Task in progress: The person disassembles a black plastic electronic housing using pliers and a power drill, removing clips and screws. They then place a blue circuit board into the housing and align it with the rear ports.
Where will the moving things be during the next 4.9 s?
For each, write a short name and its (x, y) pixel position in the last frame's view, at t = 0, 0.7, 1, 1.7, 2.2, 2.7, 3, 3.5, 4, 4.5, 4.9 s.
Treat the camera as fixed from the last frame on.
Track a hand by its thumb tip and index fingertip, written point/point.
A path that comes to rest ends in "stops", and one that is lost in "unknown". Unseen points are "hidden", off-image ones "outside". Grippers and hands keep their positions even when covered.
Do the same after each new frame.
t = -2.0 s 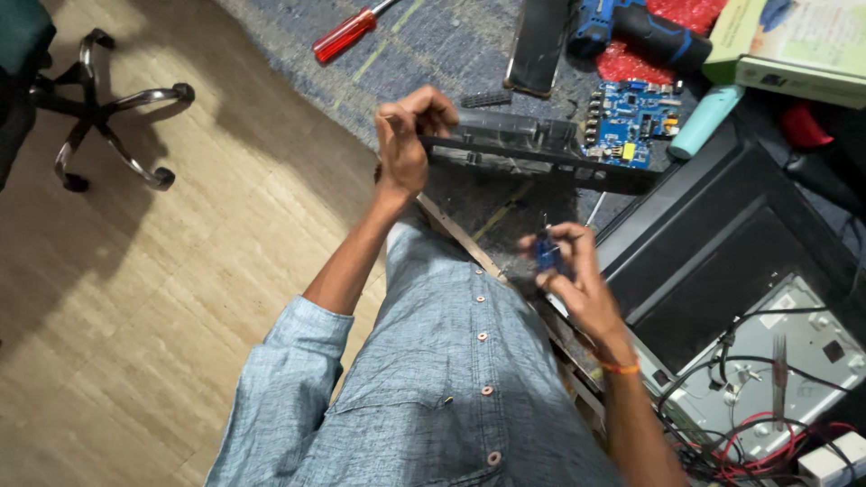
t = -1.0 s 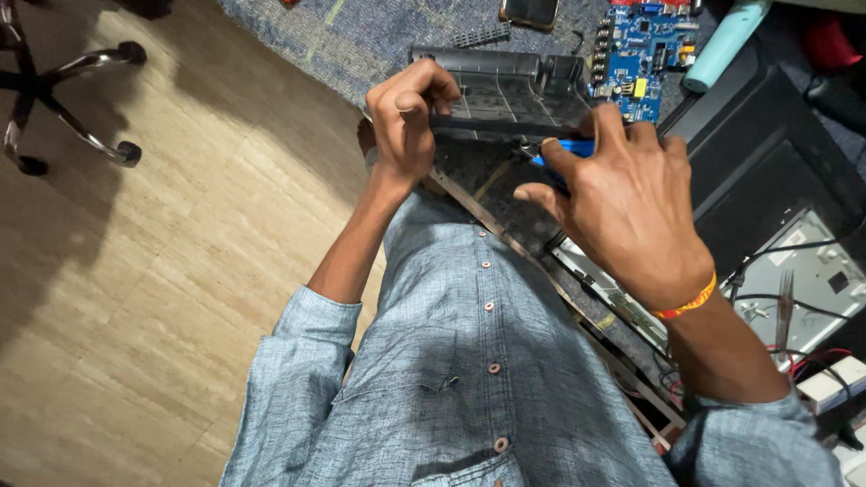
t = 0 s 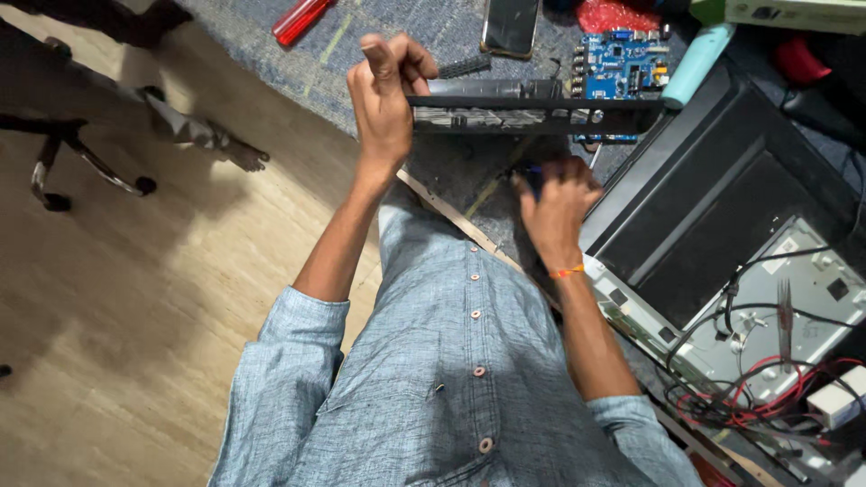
black plastic housing: (530, 112) (521, 114) (522, 114) (525, 116) (527, 117) (527, 114) (529, 118) (483, 141) (490, 155) stops
blue-handled cutting pliers: (530, 177) hidden hidden hidden hidden hidden hidden (555, 180) stops
left hand: (368, 62)/(430, 80) (384, 66)/(432, 84) (379, 62)/(430, 85) (388, 60)/(432, 83) (388, 66)/(433, 87) (387, 61)/(433, 83) (389, 60)/(433, 85) (412, 205)/(417, 190) (394, 172)/(398, 173) stops
right hand: (514, 178)/(541, 157) (493, 138)/(496, 130) (487, 156)/(497, 154) (474, 141)/(493, 131) (485, 143)/(479, 131) (483, 155)/(493, 128) (494, 151)/(485, 131) (490, 198)/(483, 185) (459, 218)/(448, 204) (446, 221)/(452, 215) (407, 189)/(417, 194)

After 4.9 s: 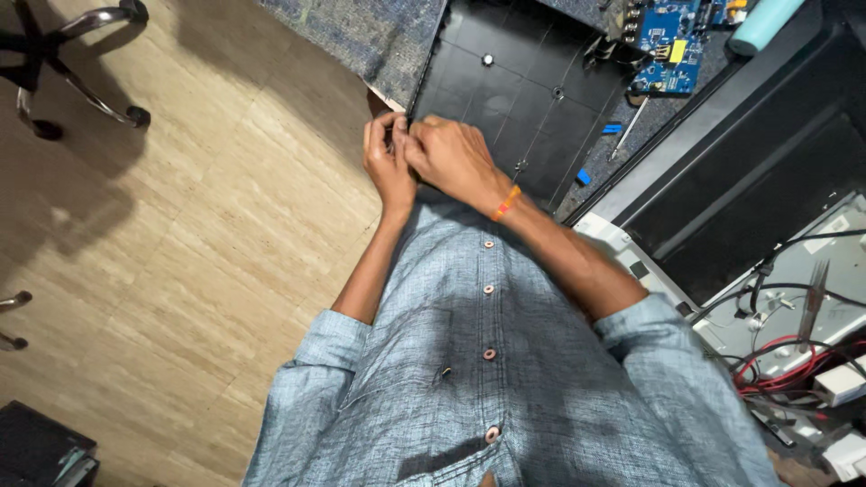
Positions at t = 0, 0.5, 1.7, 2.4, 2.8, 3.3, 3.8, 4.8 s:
black plastic housing: (517, 101) (499, 107) (548, 98) (533, 103) (561, 110) (569, 81) (536, 63) (560, 47)
blue-handled cutting pliers: (593, 149) (593, 149) (593, 149) (585, 227) (582, 225) (581, 169) (565, 164) (565, 164)
left hand: (401, 121)/(401, 119) (361, 124)/(372, 120) (337, 137)/(393, 104) (332, 122)/(387, 110) (375, 146)/(411, 124) (400, 148)/(395, 122) (376, 119)/(381, 118) (399, 99)/(407, 89)
right hand: (415, 141)/(426, 146) (613, 180)/(629, 129) (549, 184)/(590, 127) (610, 237)/(570, 185) (557, 227)/(580, 164) (559, 178)/(592, 138) outside (814, 228)/(808, 144)

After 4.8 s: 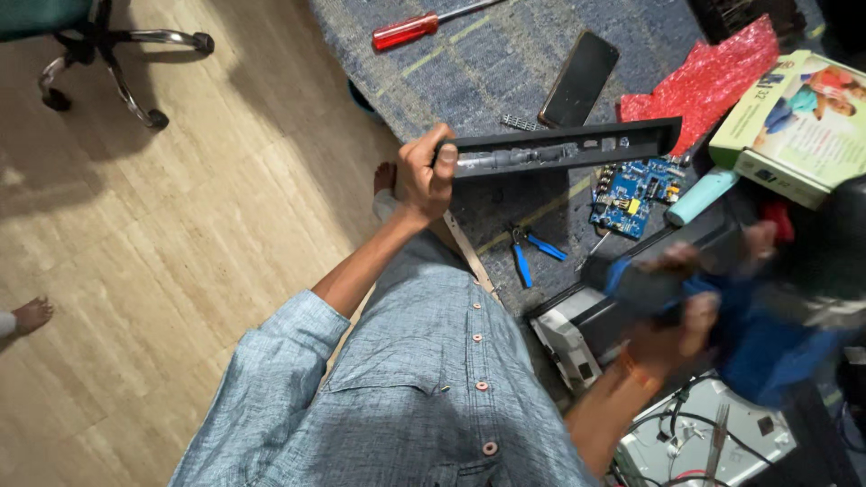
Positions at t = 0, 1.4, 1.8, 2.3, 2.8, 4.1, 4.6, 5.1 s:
black plastic housing: (558, 149) (559, 137) (561, 137) (563, 138) (563, 133) (562, 127) stops
blue and black cordless drill: (751, 318) (513, 287) (511, 286) (510, 286) (514, 285) (513, 281) (514, 278) (525, 279)
left hand: (450, 148)/(444, 154) (429, 138)/(438, 155) (431, 137)/(438, 155) (432, 139)/(439, 157) (430, 135)/(439, 154) (430, 131)/(436, 152) stops
right hand: (709, 310)/(702, 256) (510, 296)/(533, 263) (509, 295)/(531, 263) (509, 293)/(530, 261) (510, 293)/(531, 261) (513, 292)/(532, 261) (516, 292)/(535, 261) (521, 292)/(539, 262)

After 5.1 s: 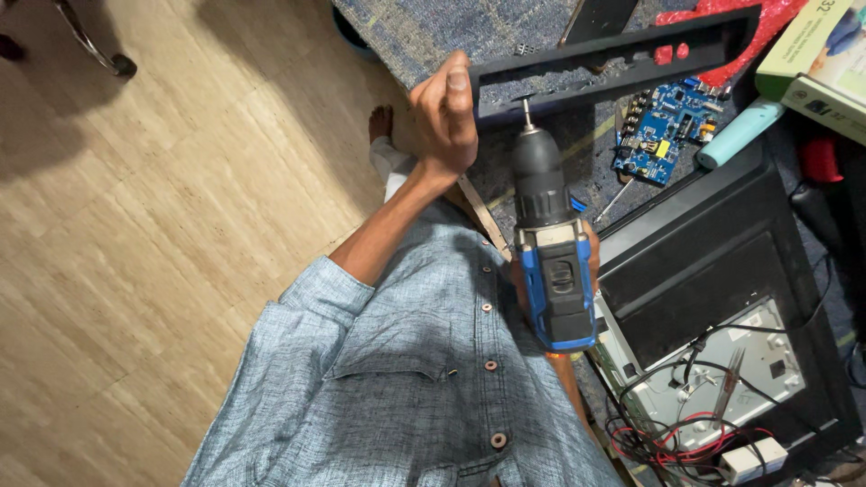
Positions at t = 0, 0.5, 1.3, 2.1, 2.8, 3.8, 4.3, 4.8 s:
blue and black cordless drill: (553, 246) (544, 244) (543, 251) (536, 250) stops
left hand: (455, 71)/(461, 92) (455, 77)/(462, 102) (458, 77)/(468, 99) (458, 74)/(464, 96) (458, 71)/(475, 75) (458, 69)/(464, 92) stops

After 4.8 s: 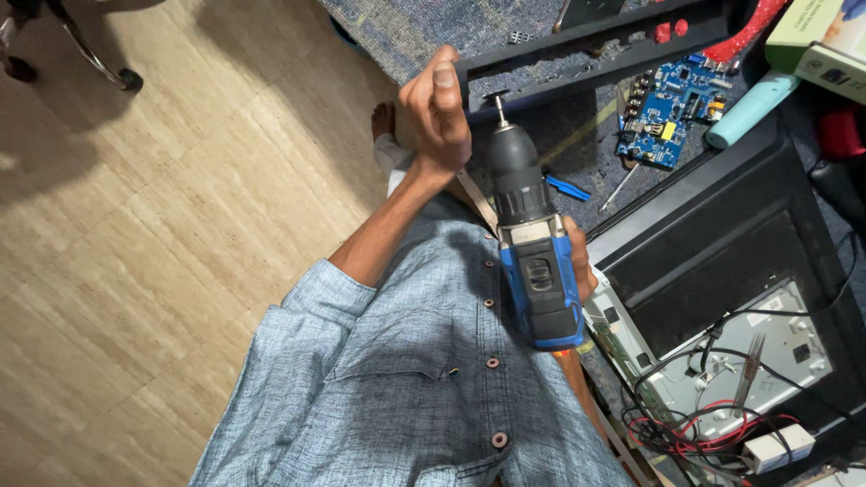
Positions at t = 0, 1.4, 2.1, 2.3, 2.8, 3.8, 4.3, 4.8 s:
right hand: (546, 248)/(565, 225) (523, 247)/(567, 220) (530, 249)/(568, 221) (534, 249)/(567, 222) (585, 245)/(556, 210) (541, 243)/(567, 211) stops

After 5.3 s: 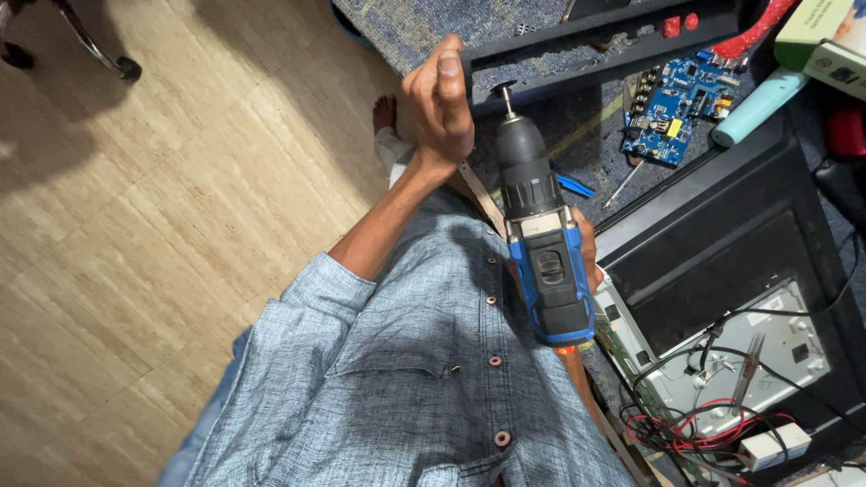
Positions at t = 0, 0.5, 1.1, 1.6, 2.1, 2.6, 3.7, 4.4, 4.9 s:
black plastic housing: (610, 45) (610, 45) (614, 50) (603, 64) (612, 78) (602, 112) (584, 106) (581, 96) (540, 112)
blue-handled cutting pliers: (574, 185) (574, 185) (574, 185) (574, 185) (574, 185) (574, 185) (569, 152) (595, 149) (653, 133)
blue and black cordless drill: (543, 234) (546, 234) (615, 242) outside outside (760, 6) (760, 6) hidden hidden
left hand: (446, 63)/(454, 86) (447, 62)/(454, 90) (451, 62)/(461, 79) (452, 72)/(466, 69) (461, 82)/(457, 100) (467, 118)/(458, 124) (477, 129)/(466, 128) (516, 117)/(494, 105) (382, 110)/(430, 120)
right hand: (548, 235)/(567, 209) (548, 232)/(564, 207) (580, 248)/(596, 230) (831, 18)/outside outside (540, 209)/(580, 175) (542, 182)/(556, 128) (562, 180)/(587, 135) (632, 154)/(651, 125)

